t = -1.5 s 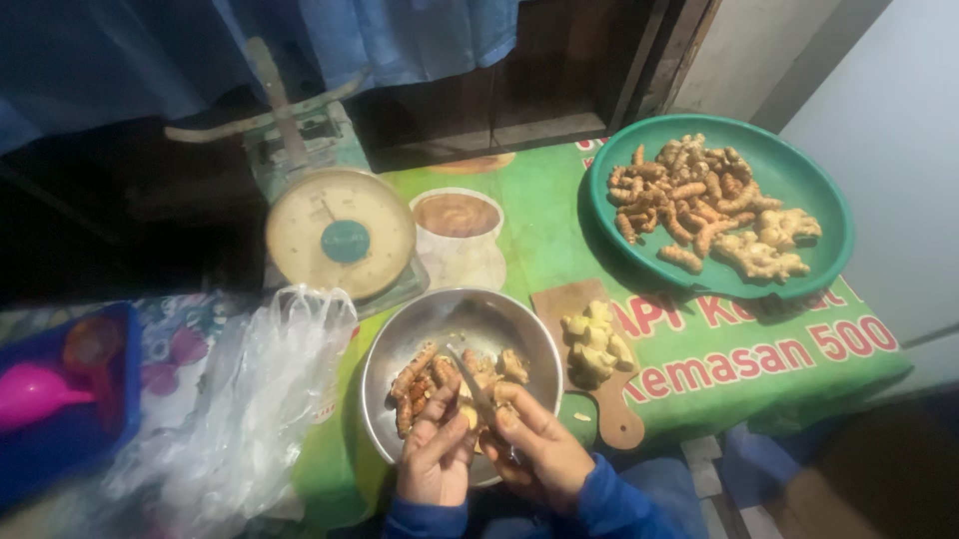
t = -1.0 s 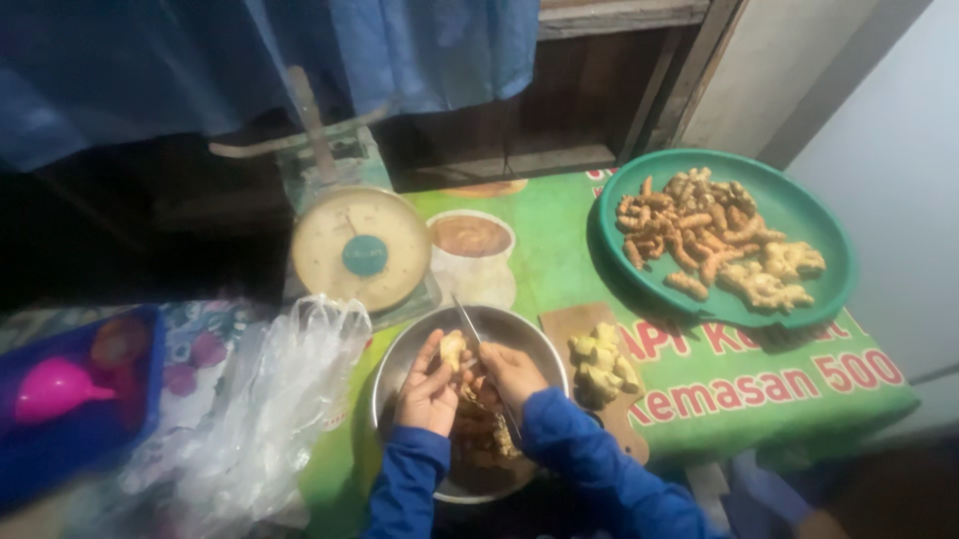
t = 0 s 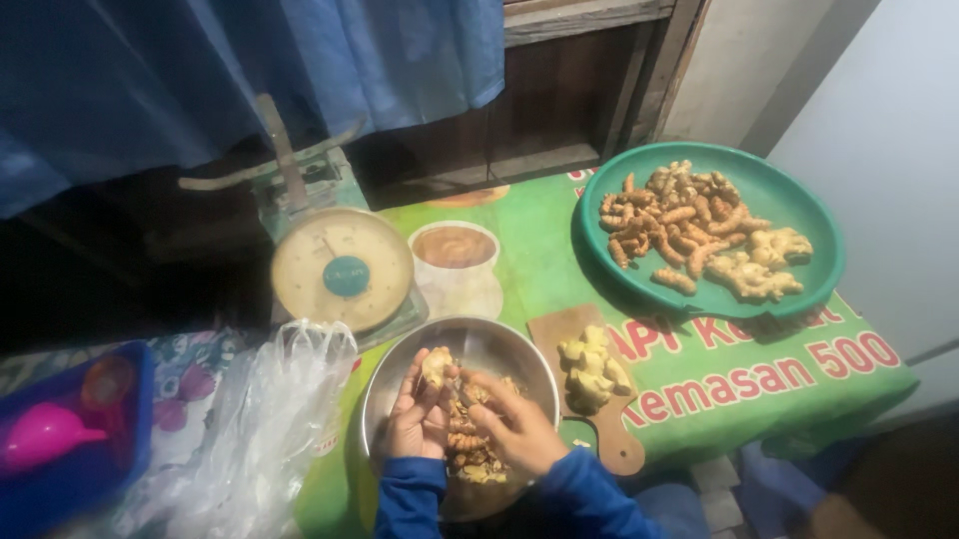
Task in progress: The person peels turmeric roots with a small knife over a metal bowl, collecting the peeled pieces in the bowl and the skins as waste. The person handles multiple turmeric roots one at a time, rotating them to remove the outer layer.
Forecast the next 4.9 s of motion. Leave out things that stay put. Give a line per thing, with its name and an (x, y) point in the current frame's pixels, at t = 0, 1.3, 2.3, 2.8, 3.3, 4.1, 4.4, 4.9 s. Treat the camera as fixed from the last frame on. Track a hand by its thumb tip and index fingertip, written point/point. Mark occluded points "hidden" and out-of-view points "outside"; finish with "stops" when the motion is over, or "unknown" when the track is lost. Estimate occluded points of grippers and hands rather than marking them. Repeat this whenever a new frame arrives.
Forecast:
small metal knife: (468, 395) (455, 395) (459, 397) (448, 413) (444, 407) (454, 400) (479, 383) (443, 421)
left hand: (435, 384)/(426, 346) (444, 401)/(440, 364) (429, 397)/(424, 360) (428, 401)/(422, 365) (427, 398)/(427, 368) (436, 405)/(431, 374) (416, 405)/(427, 364) (423, 413)/(417, 368)
right hand: (477, 414)/(469, 379) (466, 412)/(461, 385) (472, 413)/(457, 377) (458, 434)/(454, 395) (457, 425)/(451, 388) (467, 414)/(460, 382) (493, 397)/(475, 381) (456, 444)/(449, 400)

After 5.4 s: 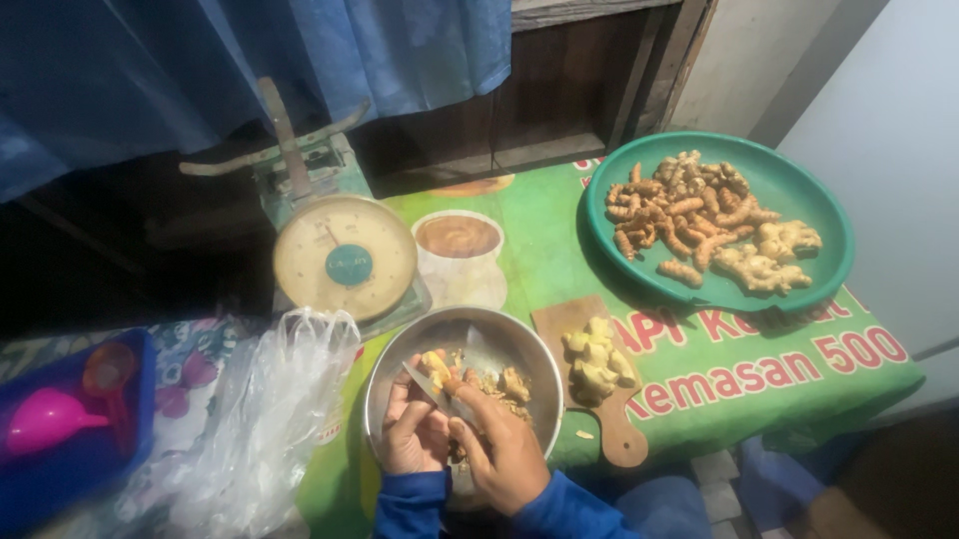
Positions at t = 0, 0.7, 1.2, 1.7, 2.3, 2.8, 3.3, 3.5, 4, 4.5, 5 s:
small metal knife: (447, 406) (450, 395) (464, 394) (460, 397) (447, 411) (453, 389) (470, 382) (463, 406) (468, 396) (486, 389) (470, 418)
partly peeled yellow root: (436, 371) (443, 370) (448, 376) (439, 377) (435, 377) (441, 377) (443, 379) (444, 376) (446, 385) (442, 393) (450, 388)
left hand: (427, 403)/(417, 358) (437, 400)/(429, 357) (442, 404)/(432, 362) (428, 403)/(425, 361) (429, 407)/(423, 359) (446, 405)/(424, 359) (429, 403)/(432, 361) (430, 406)/(435, 359) (443, 410)/(430, 362) (412, 391)/(441, 375) (442, 409)/(447, 365)
right hand: (457, 426)/(456, 385) (459, 411)/(458, 382) (469, 409)/(464, 382) (473, 415)/(461, 371) (458, 432)/(451, 390) (461, 406)/(460, 373) (486, 404)/(475, 376) (469, 420)/(465, 375) (482, 400)/(475, 371) (497, 404)/(487, 386) (484, 436)/(468, 393)

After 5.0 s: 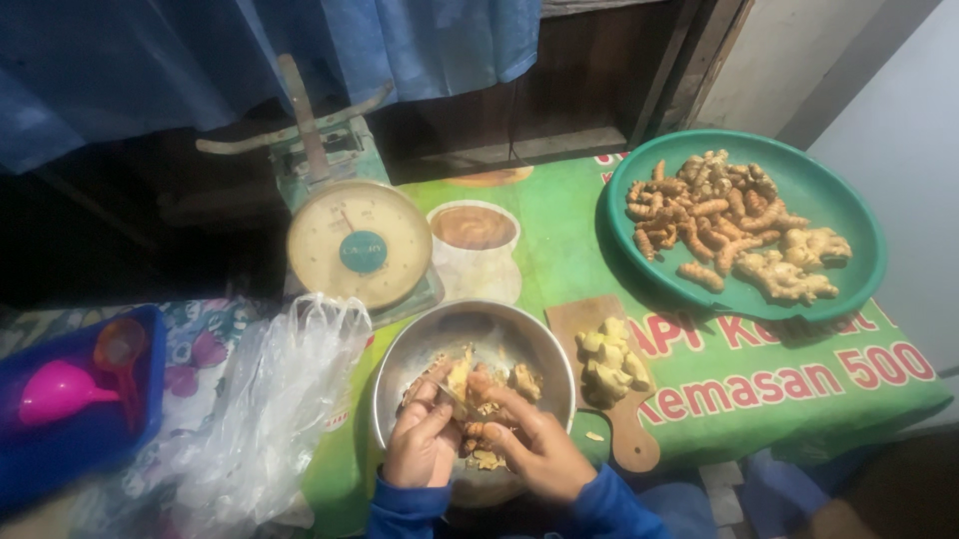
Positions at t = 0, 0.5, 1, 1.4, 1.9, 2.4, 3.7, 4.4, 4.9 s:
small metal knife: (477, 413) (472, 410) (482, 394) (505, 388) (477, 410) (486, 399) (487, 405) (475, 414) (505, 382)
left hand: (448, 402)/(455, 358) (446, 396)/(455, 361) (452, 397)/(459, 369) (444, 399)/(448, 364) (453, 402)/(444, 366) (455, 402)/(450, 382) (455, 410)/(448, 376) (452, 411)/(441, 371) (444, 400)/(446, 365)
right hand: (490, 433)/(475, 388) (478, 428)/(476, 391) (497, 407)/(481, 383) (503, 407)/(493, 376) (492, 430)/(483, 392) (488, 417)/(481, 382) (496, 427)/(486, 393) (490, 435)/(480, 398) (513, 398)/(503, 381)

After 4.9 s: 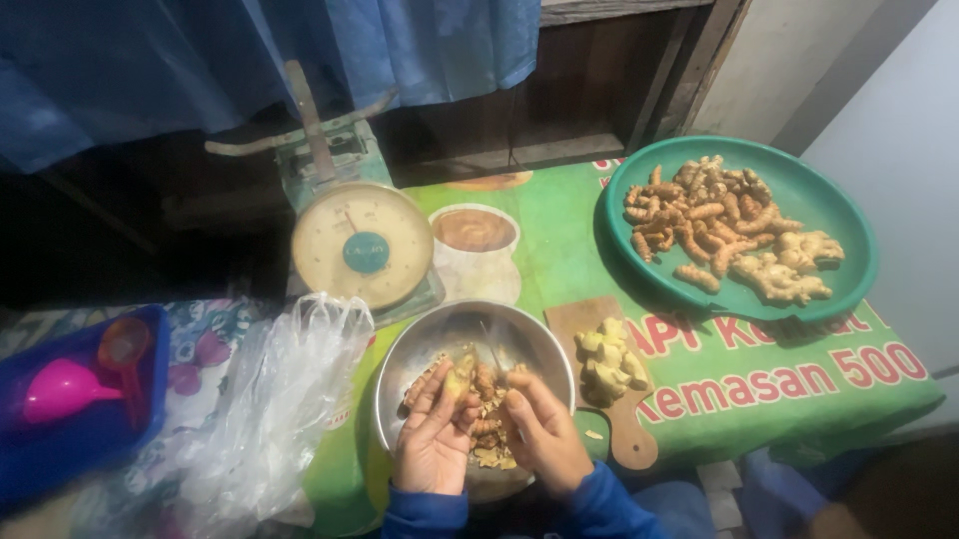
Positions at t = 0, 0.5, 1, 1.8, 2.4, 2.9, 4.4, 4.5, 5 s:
small metal knife: (505, 382) (482, 406) (485, 389) (474, 423) (486, 405) (474, 420) (490, 416) stops
partly peeled yellow root: (458, 380) (464, 380) (470, 383) (447, 382) (464, 397) (451, 386) (465, 388) (466, 389) (474, 401)
left hand: (445, 400)/(446, 365) (456, 409)/(441, 375) (454, 401)/(453, 373) (446, 412)/(436, 374) (464, 417)/(453, 382) (447, 421)/(436, 377) (459, 417)/(453, 380) (459, 420)/(455, 383) (464, 424)/(466, 388)
right hand: (513, 398)/(503, 381) (491, 425)/(485, 390) (493, 404)/(481, 370) (483, 443)/(478, 400) (494, 422)/(482, 391) (490, 442)/(485, 401) (508, 437)/(494, 396) stops

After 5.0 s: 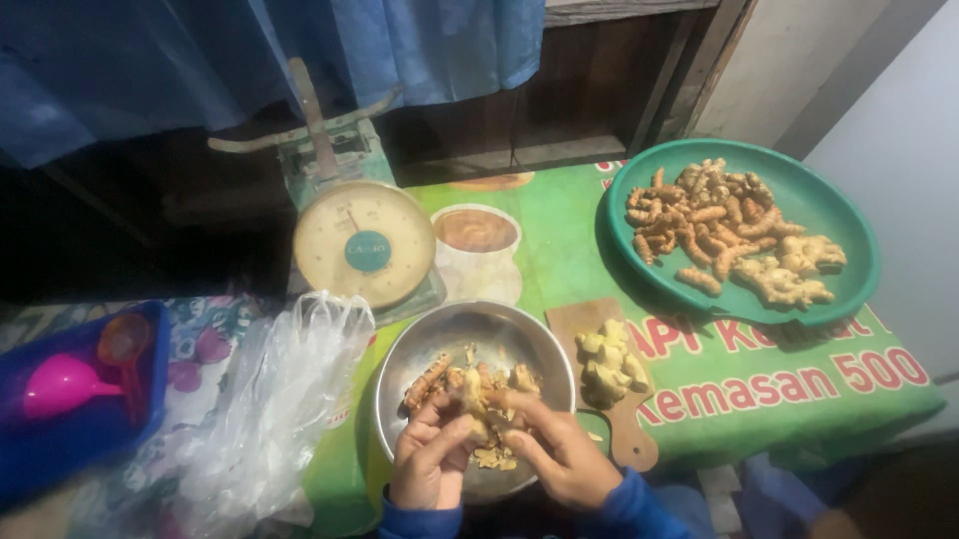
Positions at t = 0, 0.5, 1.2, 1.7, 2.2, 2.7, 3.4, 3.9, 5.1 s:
small metal knife: (494, 418) (493, 418) (499, 422) (488, 417) (516, 403) (473, 432) (485, 408) (484, 431) (477, 434)
partly peeled yellow root: (474, 401) (481, 406) (467, 399) (476, 403) (457, 399) (447, 396) (467, 403) (466, 398) (459, 393)
left hand: (463, 424)/(465, 389) (466, 424)/(477, 396) (456, 430)/(458, 386) (462, 421)/(467, 396) (448, 418)/(454, 382) (445, 430)/(426, 389) (465, 425)/(458, 395) (457, 425)/(452, 394) (446, 436)/(440, 376)
right hand: (512, 439)/(495, 400) (514, 438)/(505, 400) (507, 446)/(498, 400) (500, 433)/(494, 400) (514, 412)/(516, 387) (486, 456)/(479, 412) (493, 432)/(490, 401) (497, 442)/(491, 397) (491, 454)/(488, 415)

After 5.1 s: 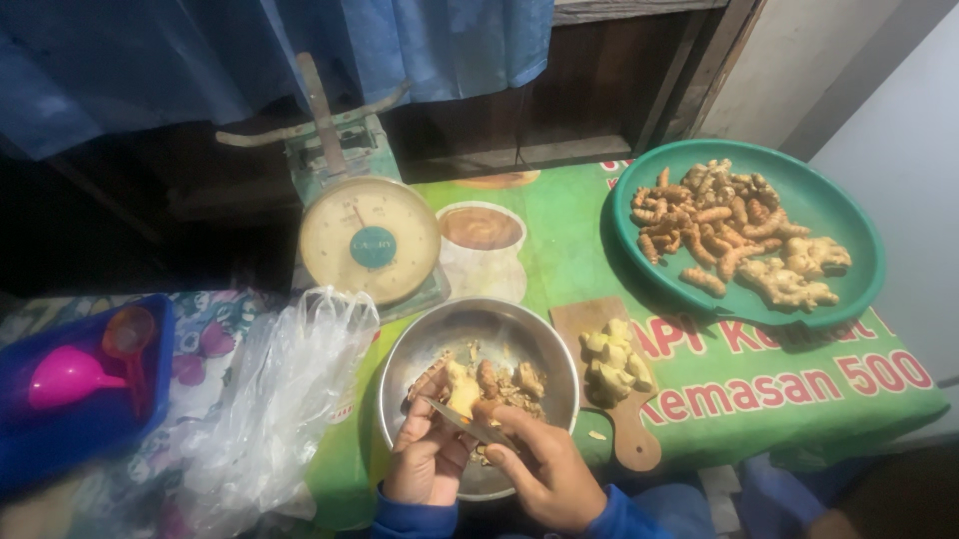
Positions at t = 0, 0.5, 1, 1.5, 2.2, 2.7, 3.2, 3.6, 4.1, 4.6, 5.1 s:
small metal knife: (479, 431) (490, 424) (490, 421) (490, 420) (525, 384) (515, 408) (488, 415) (500, 408) (498, 454) (486, 464) (496, 454)
partly peeled yellow root: (462, 391) (464, 397) (471, 400) (472, 402) (471, 408) (467, 406) (471, 405) (468, 407) (454, 409) (470, 423) (481, 427)
left hand: (448, 433)/(442, 374) (430, 406)/(456, 381) (439, 415)/(458, 389) (444, 413)/(461, 397) (437, 404)/(466, 393) (471, 422)/(462, 392) (478, 430)/(466, 402) (476, 424)/(463, 397) (432, 408)/(437, 376) (452, 426)/(468, 390) (462, 425)/(486, 394)
right hand: (493, 451)/(490, 413) (508, 446)/(499, 399) (501, 443)/(500, 403) (504, 442)/(499, 405) (544, 396)/(524, 378) (524, 422)/(513, 382) (501, 438)/(501, 391) (503, 424)/(491, 393) (526, 476)/(503, 424) (516, 483)/(495, 444) (514, 476)/(502, 441)

